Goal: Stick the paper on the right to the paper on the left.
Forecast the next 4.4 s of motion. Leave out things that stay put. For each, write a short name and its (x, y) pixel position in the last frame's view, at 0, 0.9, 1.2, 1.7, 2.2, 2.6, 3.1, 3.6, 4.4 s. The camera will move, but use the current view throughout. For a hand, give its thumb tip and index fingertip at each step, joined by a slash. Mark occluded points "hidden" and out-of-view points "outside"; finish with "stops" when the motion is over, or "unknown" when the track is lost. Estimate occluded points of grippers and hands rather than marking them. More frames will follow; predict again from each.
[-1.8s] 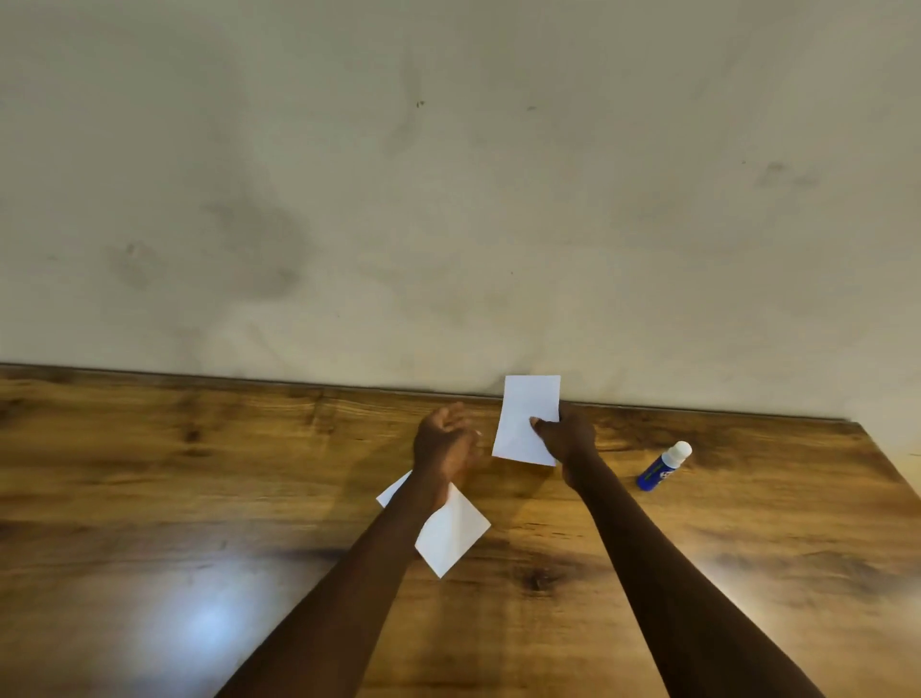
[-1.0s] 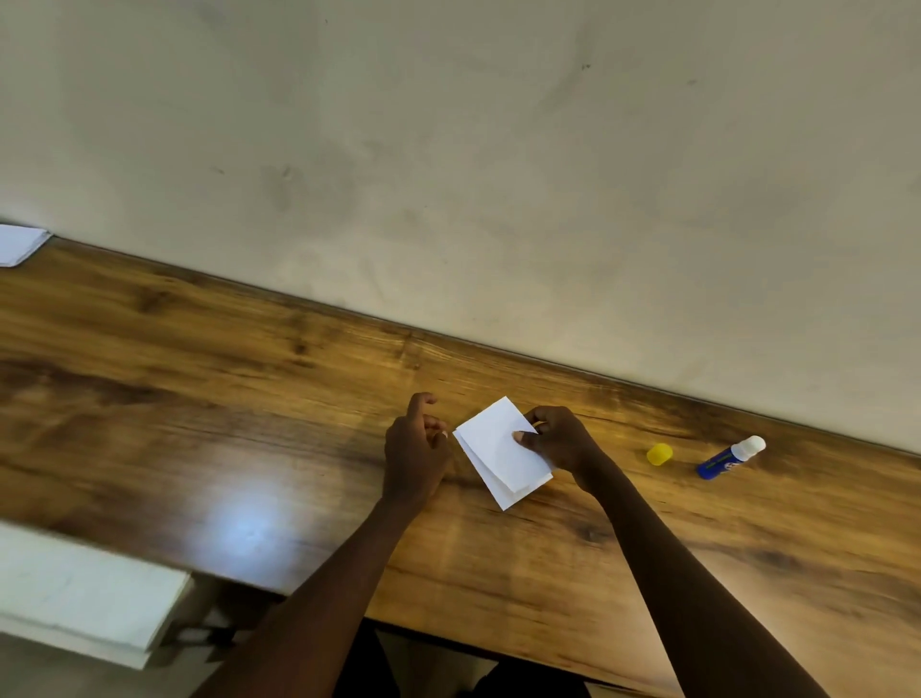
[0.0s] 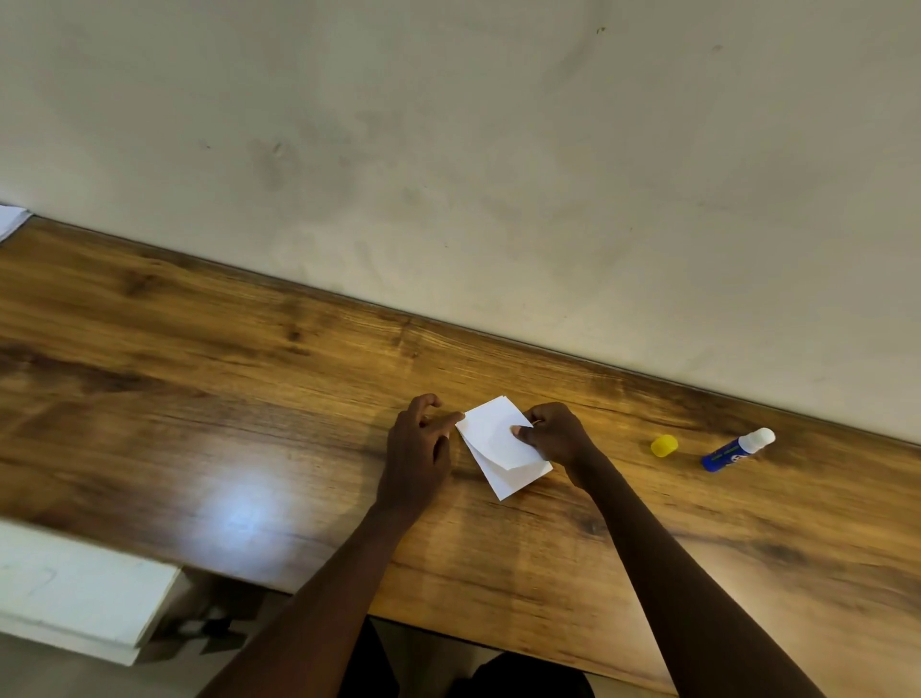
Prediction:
white paper sheet: (499, 432) (500, 428) (501, 429) (506, 447) (505, 446) (491, 449) (500, 439) (502, 444) (504, 459)
left hand: (440, 434)/(455, 412) (461, 425)/(461, 415) (480, 421)/(466, 412) (478, 424)/(462, 417) (480, 423)/(462, 414) (479, 434)/(463, 409) (471, 438)/(460, 416) (472, 438)/(459, 418) (472, 466)/(466, 422)
right hand: (512, 423)/(516, 426) (509, 422)/(516, 422) (512, 424)/(532, 429) (516, 444)/(555, 457) (530, 457)/(562, 461) (480, 443)/(492, 441) (490, 487)/(491, 491) (488, 518)/(494, 504) (531, 497)/(540, 498)

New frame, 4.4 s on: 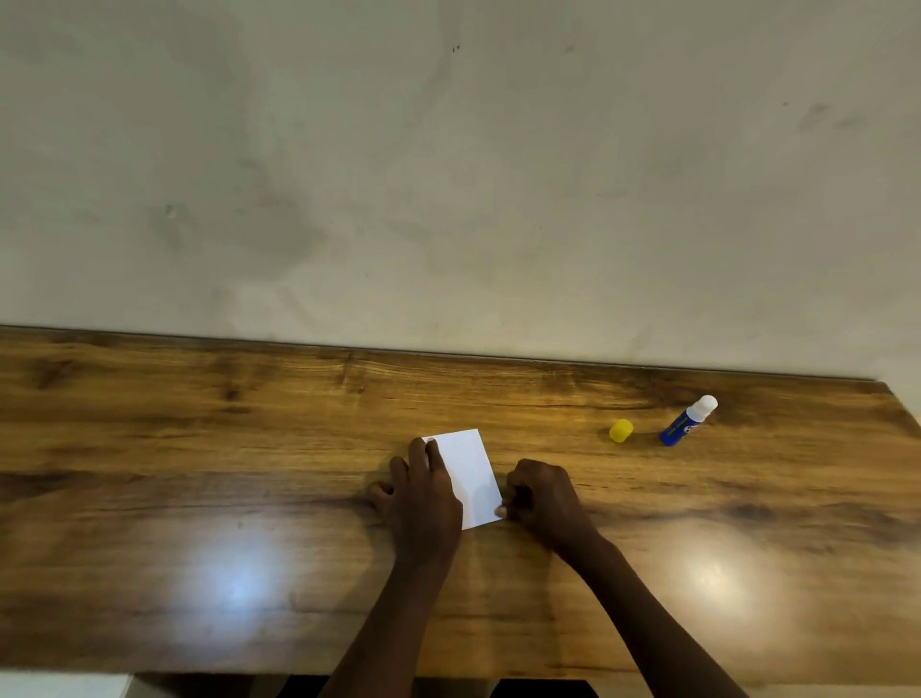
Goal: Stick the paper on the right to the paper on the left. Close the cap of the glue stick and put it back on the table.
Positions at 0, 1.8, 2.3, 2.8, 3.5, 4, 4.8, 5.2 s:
white paper sheet: (468, 476) hidden hidden hidden (484, 433) stops
blue glue stick: (686, 420) (686, 420) (686, 420) (686, 420) (686, 420) (680, 419) (639, 261) (549, 152)
yellow glue stick cap: (620, 430) (620, 430) (620, 430) (620, 430) (620, 430) (616, 428) (536, 218) (438, 172)

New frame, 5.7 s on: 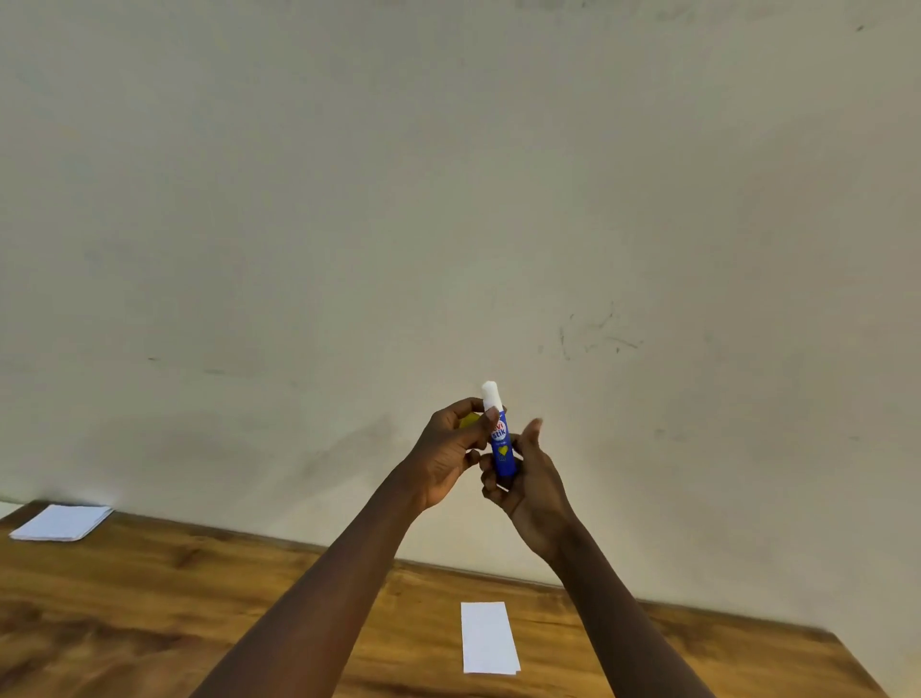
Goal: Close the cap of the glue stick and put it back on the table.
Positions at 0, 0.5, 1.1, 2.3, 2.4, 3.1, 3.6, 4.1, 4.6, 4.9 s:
blue glue stick: (498, 429) (491, 398) (513, 387) (530, 390) (529, 387) (527, 390) (524, 387) (526, 391) stops
yellow glue stick cap: (468, 420) hidden hidden hidden hidden hidden hidden hidden (489, 378) (477, 354)
left hand: (497, 410)/(507, 410) (486, 383)/(504, 392) (504, 367)/(521, 373) (523, 363)/(536, 369) (522, 361)/(537, 365) (520, 365)/(536, 366) (519, 361)/(532, 366) (516, 366)/(530, 369) (504, 368)/(499, 352) (474, 346)/(485, 337)
right hand: (527, 422)/(484, 438) (493, 421)/(483, 419) (522, 415)/(507, 412) (556, 408)/(515, 414) (546, 407)/(521, 408) (534, 416)/(523, 412) (539, 413)/(523, 416) (525, 422)/(530, 411) (531, 426)/(542, 415) (528, 427)/(537, 417)

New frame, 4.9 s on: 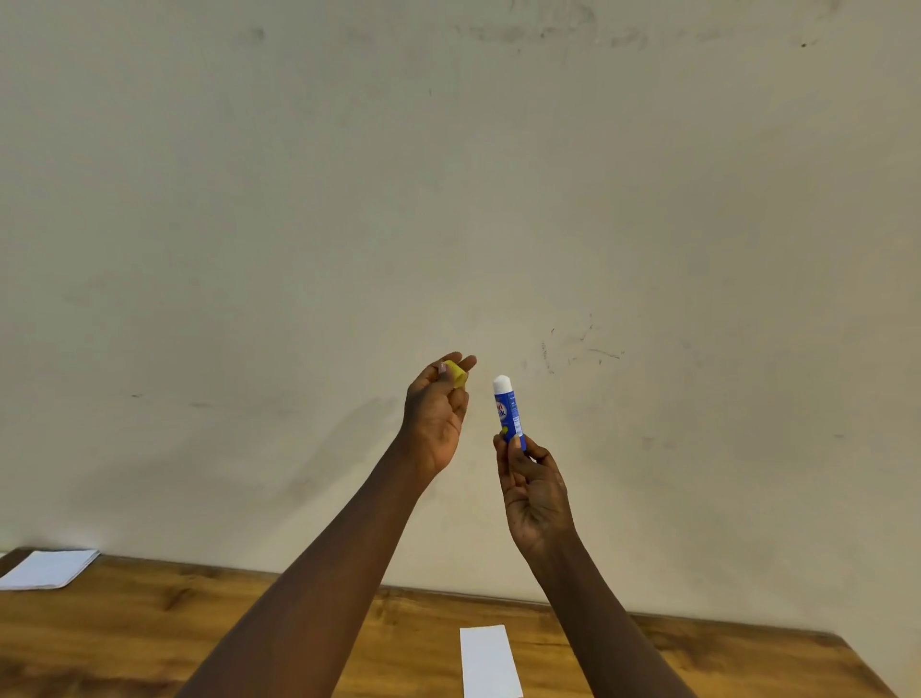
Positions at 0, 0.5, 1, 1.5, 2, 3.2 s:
blue glue stick: (508, 412) (497, 415) (501, 414) (502, 420) (508, 492) (567, 630)
yellow glue stick cap: (455, 374) (476, 378) (486, 382) (492, 388) (511, 459) (568, 615)
left hand: (451, 366)/(463, 357) (470, 375)/(483, 366) (485, 380)/(496, 373) (496, 387)/(508, 379) (515, 459)/(530, 447) (457, 636)/(437, 598)
right hand: (509, 445)/(518, 434) (502, 450)/(512, 436) (509, 446)/(517, 436) (505, 455)/(511, 448) (499, 504)/(507, 493) (556, 644)/(567, 628)

